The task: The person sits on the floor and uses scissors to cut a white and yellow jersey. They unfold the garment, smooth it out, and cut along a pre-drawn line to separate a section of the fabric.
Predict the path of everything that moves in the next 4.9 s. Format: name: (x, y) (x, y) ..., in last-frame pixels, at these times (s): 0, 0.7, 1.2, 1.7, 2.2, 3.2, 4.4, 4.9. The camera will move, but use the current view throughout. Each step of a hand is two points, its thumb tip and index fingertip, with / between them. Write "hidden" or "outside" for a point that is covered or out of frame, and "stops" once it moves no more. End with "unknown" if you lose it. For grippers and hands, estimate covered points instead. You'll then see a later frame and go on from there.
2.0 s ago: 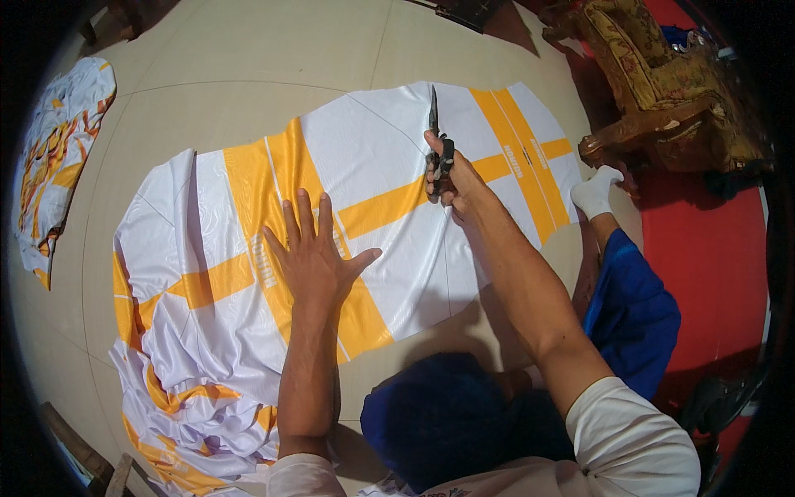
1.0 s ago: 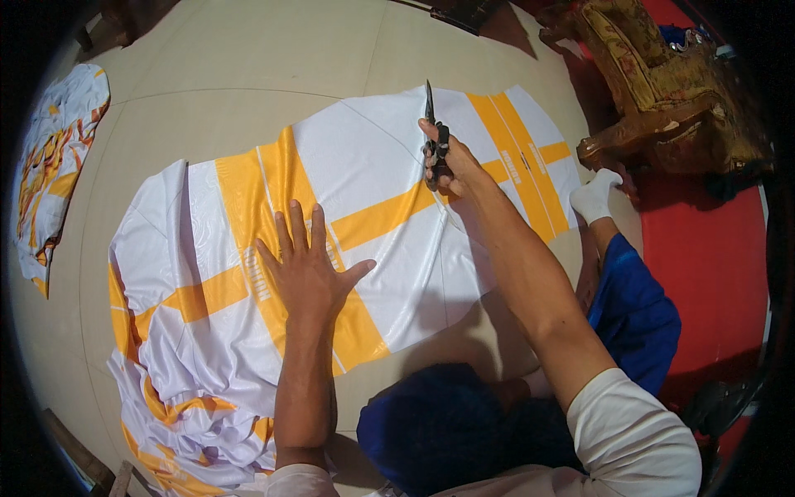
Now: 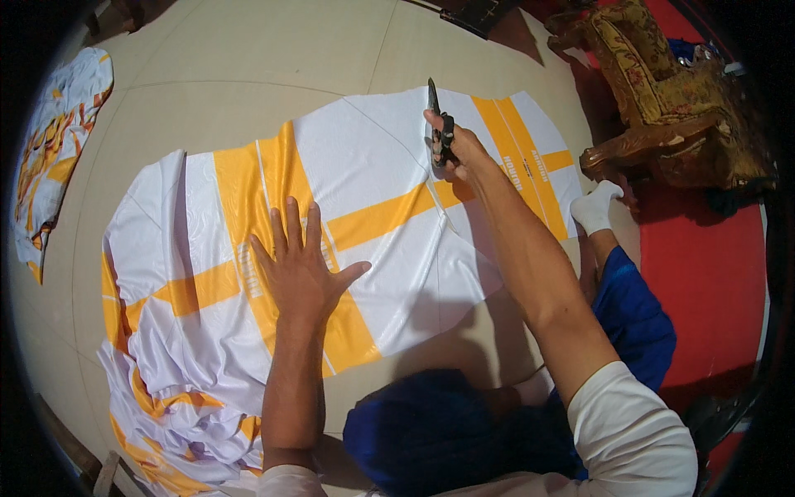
large black scissors: (439, 124) (590, 276) (572, 301) (562, 290) (561, 283) (559, 281) (564, 274) (566, 265)
long white and yellow jersey fabric: (244, 273) (250, 264) (266, 280) stops
left hand: (359, 269)/(312, 206) (268, 268)/(224, 225) unknown
right hand: (429, 109)/(440, 137) (594, 286)/(586, 303) (571, 319)/(572, 325) (560, 305)/(561, 313) (561, 297)/(561, 307) (554, 297)/(560, 304) (561, 287)/(566, 296) (563, 275)/(565, 290)

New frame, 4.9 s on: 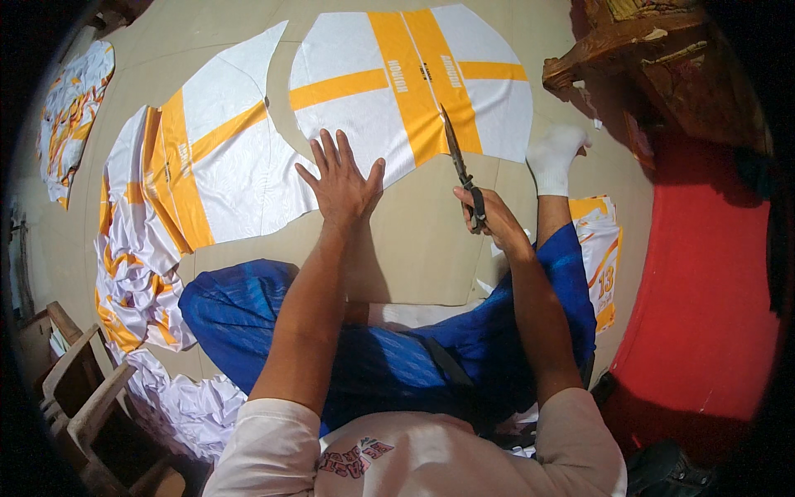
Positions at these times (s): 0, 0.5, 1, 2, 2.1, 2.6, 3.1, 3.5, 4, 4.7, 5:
large black scissors: (465, 176) (464, 181) (460, 165) (457, 150) (458, 150) (450, 130) (448, 125) (444, 117) (443, 110) (440, 106) (437, 94)
right hand: (455, 187)/(467, 211) (454, 193)/(469, 213) (454, 178)/(466, 200) (449, 161)/(465, 180) (447, 163)/(464, 181) (444, 142)/(456, 163) (443, 137)/(458, 158) (438, 125)/(453, 149) (435, 121)/(451, 143) (430, 113)/(449, 134) (433, 97)/(448, 125)

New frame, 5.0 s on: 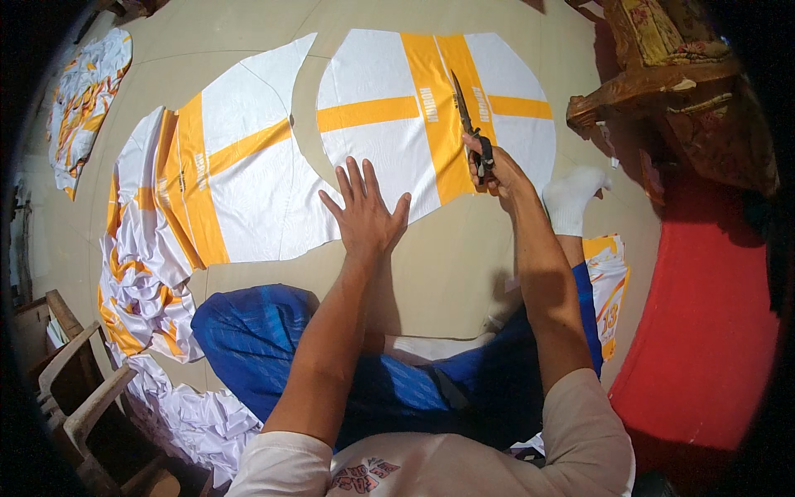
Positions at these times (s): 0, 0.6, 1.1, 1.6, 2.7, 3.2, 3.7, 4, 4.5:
large black scissors: (470, 130) (472, 128) (469, 130) (469, 121) (462, 102) (463, 96) (457, 83) (459, 84) (454, 75)
right hand: (466, 134)/(477, 164) (466, 131)/(477, 159) (460, 135)/(476, 159) (461, 121)/(475, 150) (450, 102)/(468, 128) (450, 96)/(466, 117) (446, 79)/(463, 105) (445, 85)/(464, 102) (441, 69)/(461, 92)

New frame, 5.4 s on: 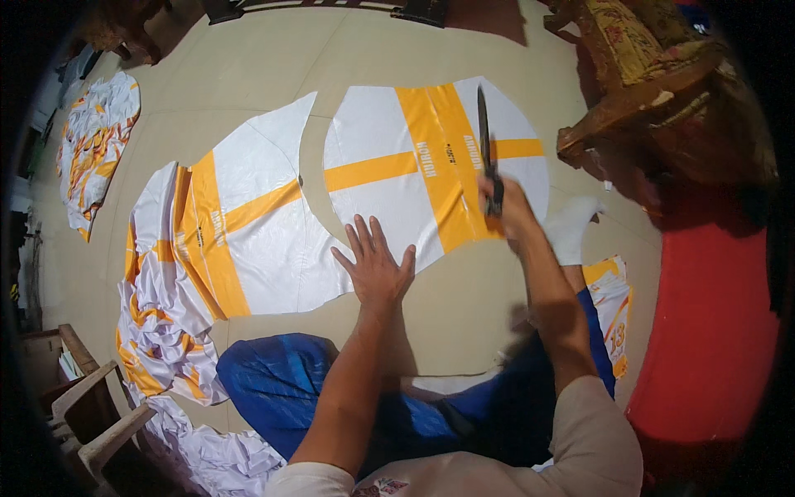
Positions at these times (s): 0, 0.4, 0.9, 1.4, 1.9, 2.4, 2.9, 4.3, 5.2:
large black scissors: (488, 162) (449, 325) (438, 339) stops
white and yellow jersey sleeve panel: (439, 159) (439, 159) (439, 159) (436, 166) (439, 174) (546, 144) (587, 186) (549, 211) (550, 218)
left hand: (408, 249)/(368, 220) (373, 250)/(351, 226) (344, 228)/(338, 217) (399, 99)/(410, 88) (405, 101)/(404, 98) outside (582, 74)/(580, 68) (495, 169)/(487, 161) (500, 161)/(494, 160)
right hand: (476, 178)/(482, 195) (454, 359)/(471, 346) (462, 319)/(465, 314) (470, 236)/(481, 228) (479, 235)/(483, 231) (669, 233)/(674, 229) (675, 220)/(678, 212) (598, 256)/(602, 255) (598, 257)/(606, 257)

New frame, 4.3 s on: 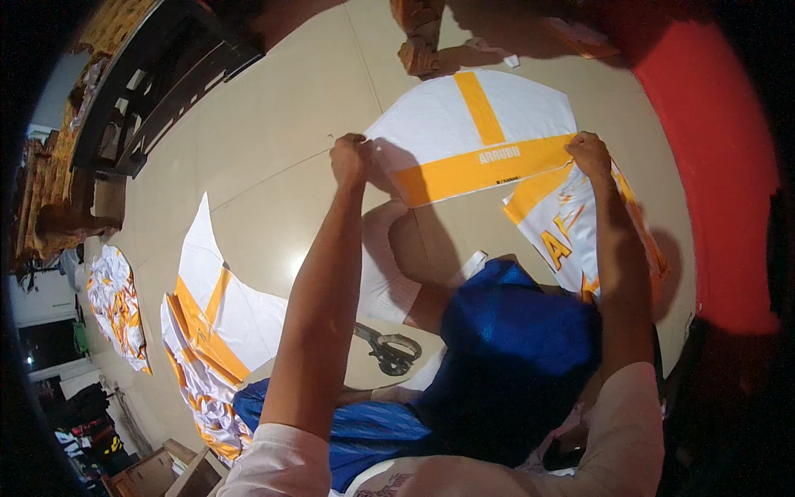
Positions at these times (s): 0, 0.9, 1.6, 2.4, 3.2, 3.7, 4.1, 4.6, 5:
white and yellow jersey sleeve panel: (478, 134) (484, 138) (484, 137) (475, 137) (479, 138) (484, 151) (533, 85) (519, 83) (516, 100)
left hand: (369, 143)/(361, 139) (372, 131)/(369, 132) (375, 130)/(372, 130) (365, 133)/(357, 135) (424, 111)/(411, 102) (448, 95)/(446, 97) (479, 4)/(480, 8) (465, 85)/(465, 83) (452, 109)/(443, 100)
right hand: (568, 148)/(575, 144) (569, 149)/(583, 143) (566, 147)/(582, 141) (566, 143)/(584, 134) (504, 178)/(505, 178) (515, 163)/(521, 157) (611, 102)/(615, 95) (579, 135)/(578, 133) (563, 148)/(572, 143)

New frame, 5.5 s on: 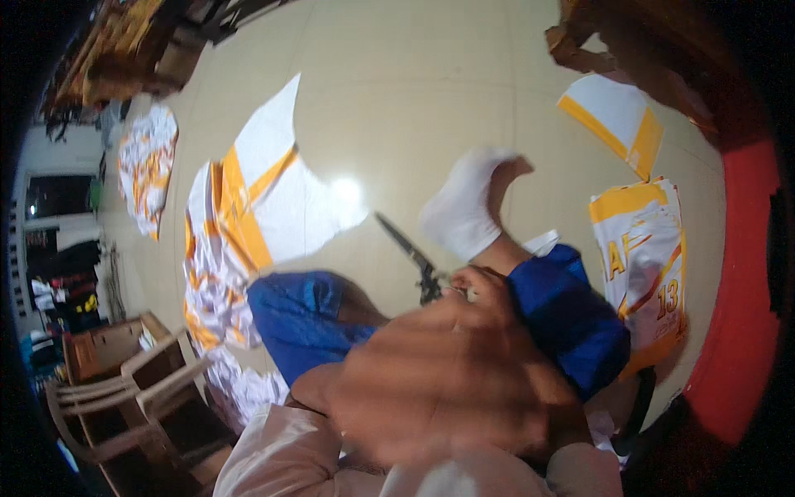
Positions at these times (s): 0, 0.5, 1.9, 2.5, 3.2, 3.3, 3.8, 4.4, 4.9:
large black scissors: (422, 265) (443, 254) (410, 77) outside hidden hidden hidden (531, 85) (558, 124)
long white and yellow jersey fabric: (242, 217) (242, 217) (246, 204) (242, 168) (231, 181) (236, 178) (179, 109) (257, 169) (222, 210)
left hand: (517, 434)/(529, 400) (257, 488)/(209, 464) (218, 236)/(217, 235) (259, 227)/(248, 222) (215, 225)/(217, 217) (213, 221)/(216, 217) (91, 219)/(94, 207) (220, 261)/(226, 250) (198, 297)/(211, 275)
right hand: (466, 283)/(474, 266) (445, 299)/(452, 281) (416, 99)/(422, 99) outside unknown

